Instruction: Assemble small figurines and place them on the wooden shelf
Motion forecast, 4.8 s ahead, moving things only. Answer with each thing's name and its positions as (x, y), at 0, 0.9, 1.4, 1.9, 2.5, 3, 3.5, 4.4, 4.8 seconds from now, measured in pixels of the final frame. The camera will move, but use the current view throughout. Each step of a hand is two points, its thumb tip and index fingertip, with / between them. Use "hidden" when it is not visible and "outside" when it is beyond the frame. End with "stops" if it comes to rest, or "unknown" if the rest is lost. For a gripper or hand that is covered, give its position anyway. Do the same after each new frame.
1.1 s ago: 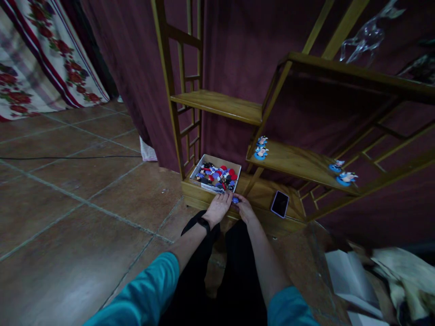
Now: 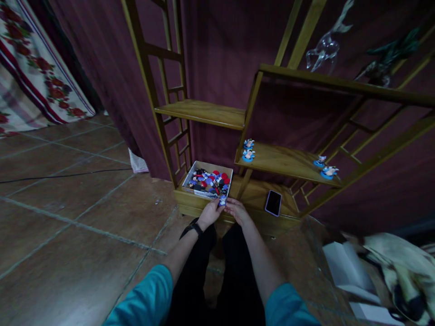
purple and white figurine: (222, 201) (226, 202) (277, 185) (294, 175) (310, 165) stops
right hand: (226, 204)/(225, 200) (225, 204)/(226, 199) (275, 189)/(275, 185) unknown

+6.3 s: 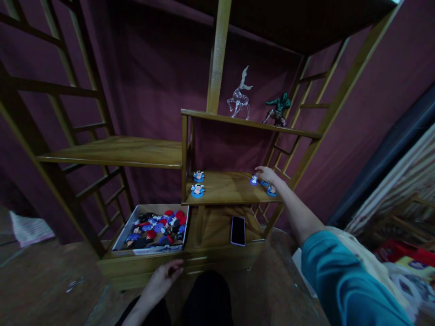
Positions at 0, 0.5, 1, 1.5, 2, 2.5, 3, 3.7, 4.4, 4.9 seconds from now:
purple and white figurine: hidden hidden hidden hidden hidden hidden hidden hidden (150, 223) (164, 219)
round purple figurine base: hidden hidden hidden hidden hidden hidden hidden (134, 225) (133, 225) (156, 225)
left hand: (183, 269)/(184, 264) (182, 269)/(182, 264) (182, 269)/(183, 264) (179, 270)/(181, 265) (154, 258)/(155, 256) (139, 233)/(138, 228) (127, 226)/(126, 223) (134, 224)/(132, 223) (132, 227)/(130, 224) (156, 228)/(156, 224)
right hand: (257, 175)/(255, 171) (256, 179)/(254, 174) (253, 179)/(254, 175) (255, 178)/(256, 172) (191, 248)/(189, 247) (170, 232)/(166, 233) (160, 226)/(155, 224) (149, 217)/(148, 217) (152, 225)/(149, 222) (163, 220)/(167, 214)

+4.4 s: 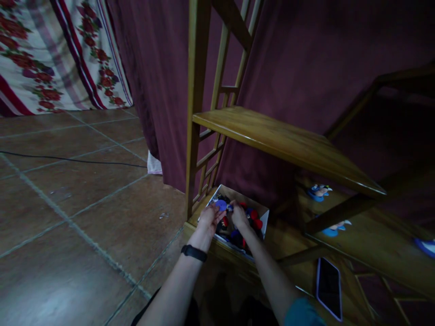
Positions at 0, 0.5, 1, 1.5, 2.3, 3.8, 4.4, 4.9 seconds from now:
purple and white figurine: (230, 207) (253, 217) (251, 218) (252, 218) (252, 219) (252, 226) (263, 289) (273, 322)
round purple figurine base: (221, 206) (243, 221) (244, 219) (245, 219) (246, 218) (249, 230) (258, 291) (269, 321)
left hand: (220, 208)/(218, 203) (243, 224)/(243, 219) (246, 220)/(244, 219) (246, 219)/(245, 220) (250, 220)/(247, 222) (250, 232)/(247, 231) (262, 296)/(259, 277) outside/(268, 309)
right hand: (232, 211)/(230, 206) (253, 221)/(256, 213) (251, 222)/(252, 214) (252, 222)/(253, 213) (252, 223)/(254, 214) (256, 237)/(261, 221) (262, 306)/(259, 281) outside/(266, 302)

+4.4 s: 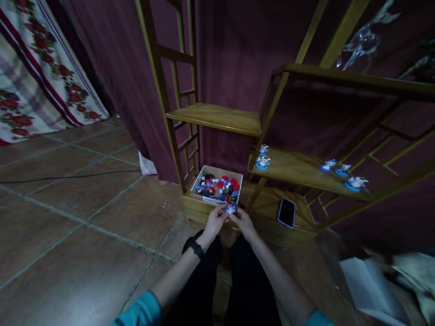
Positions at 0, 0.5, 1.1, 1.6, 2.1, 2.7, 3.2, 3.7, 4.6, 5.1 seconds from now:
purple and white figurine: (231, 209) (236, 220) (234, 220) (232, 218) (227, 217) (228, 219) (230, 215) stops
round purple figurine base: (228, 211) (234, 221) (236, 223) (233, 220) (227, 223) (227, 226) (229, 220) (230, 221) (228, 219) (225, 218)
left hand: (230, 212)/(229, 206) (230, 227)/(233, 216) (228, 229)/(234, 219) (228, 225)/(232, 217) (228, 221)/(227, 218) (229, 225)/(224, 221) (231, 221)/(226, 218) (233, 225)/(230, 220) (233, 226)/(232, 215) (233, 226)/(227, 215)
right hand: (230, 215)/(228, 207) (233, 226)/(233, 214) (234, 228)/(233, 214) (231, 224)/(231, 213) (229, 221)/(229, 217) (229, 223)/(229, 219) (231, 221)/(230, 214) (230, 223)/(231, 219) (232, 219)/(230, 214) (233, 219)/(233, 210)

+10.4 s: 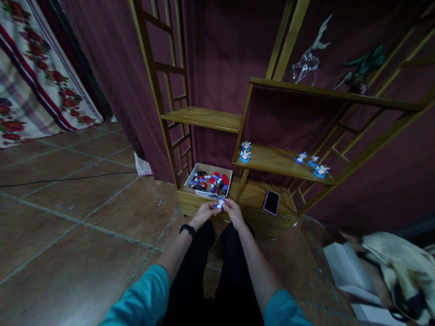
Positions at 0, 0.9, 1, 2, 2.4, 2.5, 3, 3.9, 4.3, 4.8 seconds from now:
left hand: (222, 211)/(223, 205) (221, 212)/(218, 202) (220, 212)/(217, 202) (219, 210)/(216, 208) (220, 213)/(214, 212) (220, 213)/(214, 212) (219, 210)/(216, 211) (219, 204)/(217, 206) stops

